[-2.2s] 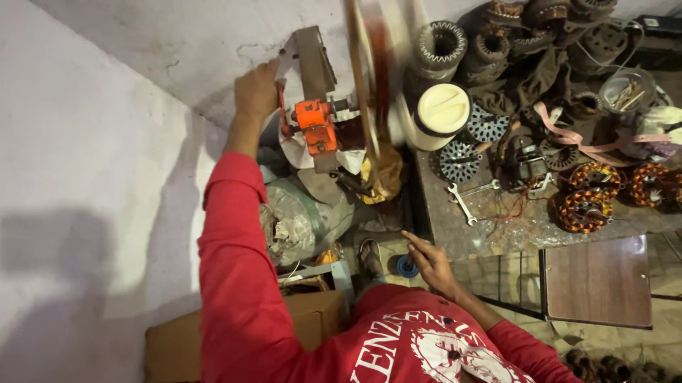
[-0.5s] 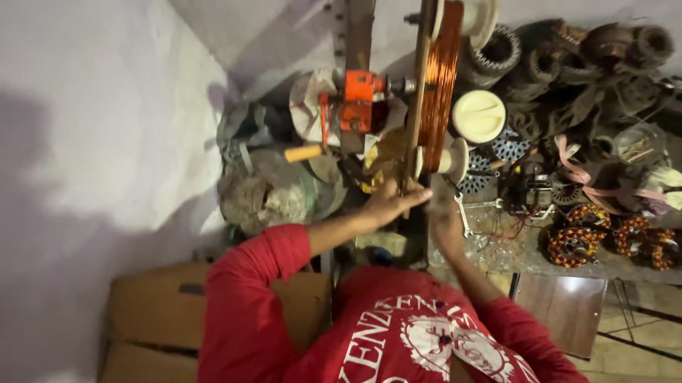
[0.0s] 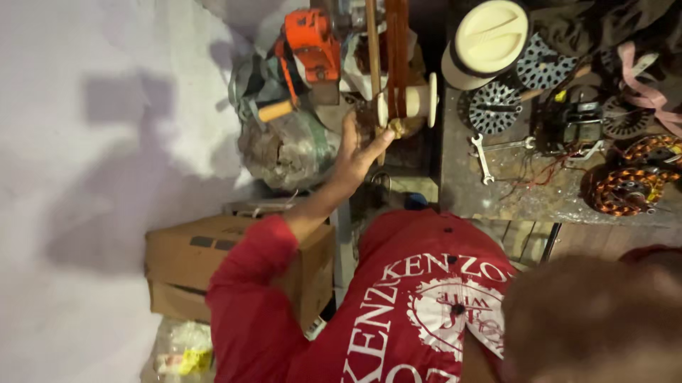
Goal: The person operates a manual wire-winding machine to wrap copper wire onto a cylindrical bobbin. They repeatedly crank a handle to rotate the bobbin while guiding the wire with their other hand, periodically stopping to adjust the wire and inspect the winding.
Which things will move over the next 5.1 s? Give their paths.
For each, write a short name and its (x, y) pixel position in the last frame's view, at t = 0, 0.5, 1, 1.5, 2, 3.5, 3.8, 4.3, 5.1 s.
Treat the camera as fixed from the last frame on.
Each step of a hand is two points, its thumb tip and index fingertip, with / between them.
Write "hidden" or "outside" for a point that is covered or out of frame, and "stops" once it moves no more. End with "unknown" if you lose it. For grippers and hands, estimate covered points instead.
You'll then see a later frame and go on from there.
wooden winding arm with white bobbins and copper coil: (394, 37) (432, 32) (432, 32) (432, 32) (414, 9) (430, 21) (405, 30) (405, 16) (442, 0)
left hand: (387, 130)/(366, 105) (468, 270)/(453, 216) (454, 181)/(453, 169) (412, 64)/(400, 39) (420, 67)/(422, 28) (440, 121)/(437, 117) (382, 41)/(375, 37) outside (543, 250)/(575, 370)
right hand: (540, 348)/(525, 345) (575, 325)/(548, 310) (467, 179)/(466, 179) (457, 55)/(448, 54) (437, 52)/(430, 55) (437, 57)/(435, 63) (431, 82)/(434, 70) (439, 76)/(443, 67) (451, 63)/(453, 58)

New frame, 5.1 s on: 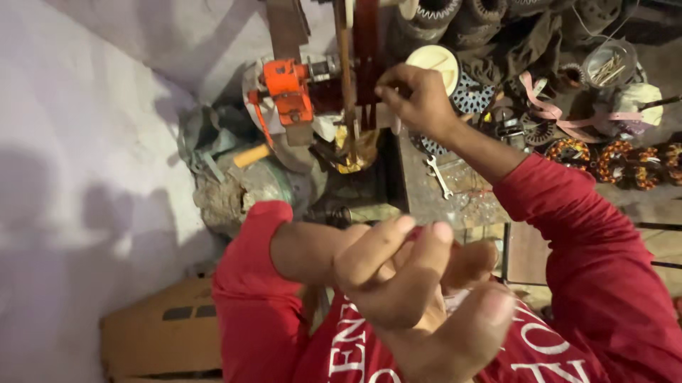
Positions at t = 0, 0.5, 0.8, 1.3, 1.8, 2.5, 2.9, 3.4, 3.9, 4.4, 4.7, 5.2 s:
wooden winding arm with white bobbins and copper coil: (363, 48) (370, 43) (372, 58) (378, 64) (360, 60) (396, 75) (381, 70) (393, 66) (382, 65) (382, 83) (410, 68) (402, 47)
left hand: (480, 239)/(520, 331) (435, 244)/(420, 261) (477, 98)/(471, 80) (380, 76)/(378, 56) (366, 98)/(365, 84) (378, 101)/(362, 89) (366, 82)/(342, 59) (374, 42)/outside (379, 17)/outside (400, 26)/outside (411, 49)/outside (404, 66)/outside
right hand: (383, 92)/(384, 88) (380, 122)/(369, 95) (386, 105)/(386, 103) (381, 98)/(380, 88) (392, 88)/(370, 96) (431, 158)/(421, 136) outside (556, 156)/(552, 134) (419, 145)/(368, 151) (463, 209)/(446, 193) (442, 232)/(433, 214) (424, 222)/(415, 210)

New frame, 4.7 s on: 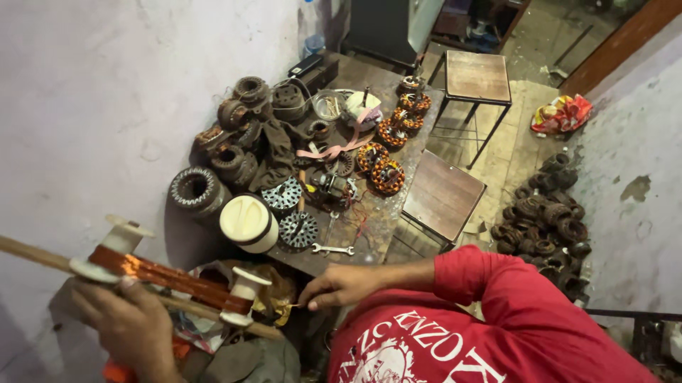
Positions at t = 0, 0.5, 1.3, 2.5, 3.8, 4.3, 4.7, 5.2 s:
orange crank with wooden handle: hidden hidden hidden hidden outside outside outside (131, 376)
wooden winding arm with white bobbins and copper coil: (165, 280) (156, 270) (145, 277) (140, 301) (133, 298) (139, 291) (135, 278) (168, 272)
left hand: (154, 272)/(66, 286) (178, 269)/(72, 274) (165, 274)/(61, 276) (138, 288)/(54, 301) outside outside outside/(32, 370) (136, 371)/(125, 373)
right hand: (311, 311)/(298, 307) (311, 309)/(303, 309) (298, 306)/(292, 309) (303, 316)/(292, 312) (304, 335)/(291, 331) stops

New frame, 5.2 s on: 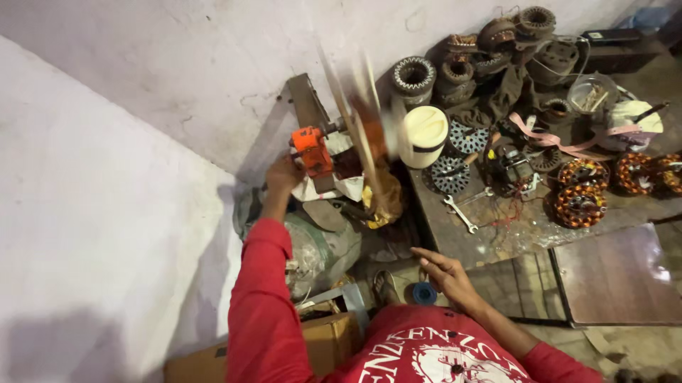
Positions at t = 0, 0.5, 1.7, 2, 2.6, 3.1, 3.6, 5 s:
orange crank with wooden handle: (295, 162) (288, 178) (291, 188) (269, 151) (295, 164) (281, 170) (279, 145) (290, 156)
wooden winding arm with white bobbins and copper coil: (368, 119) (365, 121) (355, 110) (371, 128) (366, 124) (364, 120) (362, 120) (372, 129)
left hand: (300, 162)/(293, 156) (284, 188)/(277, 173) (294, 204)/(290, 194) (266, 151)/(262, 128) (299, 164)/(292, 159) (275, 168)/(271, 149) (276, 134)/(273, 125) (297, 159)/(288, 152)

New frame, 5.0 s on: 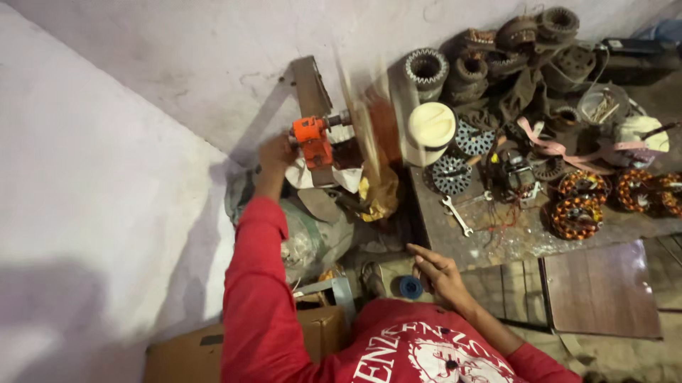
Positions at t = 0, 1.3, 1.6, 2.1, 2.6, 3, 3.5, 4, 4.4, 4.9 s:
orange crank with wooden handle: (292, 143) (292, 154) (283, 180) (265, 117) (294, 167) (282, 163) (274, 121) (296, 181) (270, 142) (284, 135)
wooden winding arm with white bobbins and copper coil: (378, 122) (377, 107) (357, 102) (375, 125) (366, 95) (370, 112) (369, 99) (368, 107) (370, 119) (368, 103)
left hand: (298, 147)/(289, 138) (301, 148)/(292, 145) (293, 200)/(285, 185) (260, 103)/(255, 81) (300, 175)/(291, 176) (273, 171)/(269, 133) (270, 106)/(266, 90) (298, 196)/(293, 192) (265, 135)/(262, 102) (283, 127)/(280, 120)

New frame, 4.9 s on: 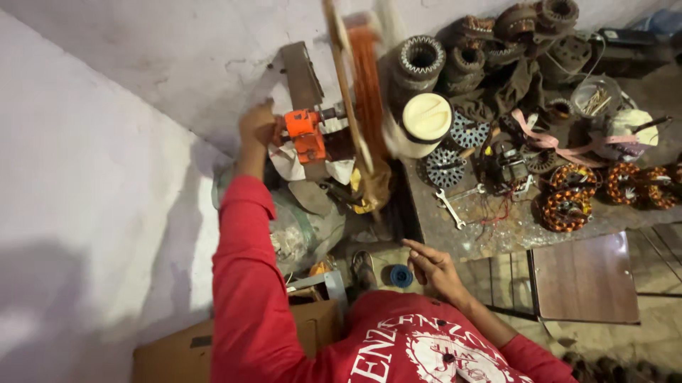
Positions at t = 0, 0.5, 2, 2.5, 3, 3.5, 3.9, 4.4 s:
orange crank with wooden handle: (277, 126) (282, 166) (291, 178) (280, 204) stops
wooden winding arm with white bobbins and copper coil: (364, 94) (362, 89) (367, 96) (366, 117) (371, 135) (362, 132) (379, 125) (379, 125)
left hand: (276, 117)/(273, 109) (282, 187)/(276, 156) (298, 193)/(278, 166) (367, 169)/(342, 132) (372, 143)/(353, 101) (347, 126)/(340, 99) (398, 165)/(395, 150) (381, 157)/(376, 149)
right hand: (414, 256)/(405, 243) (412, 252)/(402, 238) (403, 234)/(396, 219) (406, 233)/(399, 220) (512, 346)/(475, 326) (519, 316)/(505, 317) (410, 157)/(412, 152) (415, 127)/(410, 124)

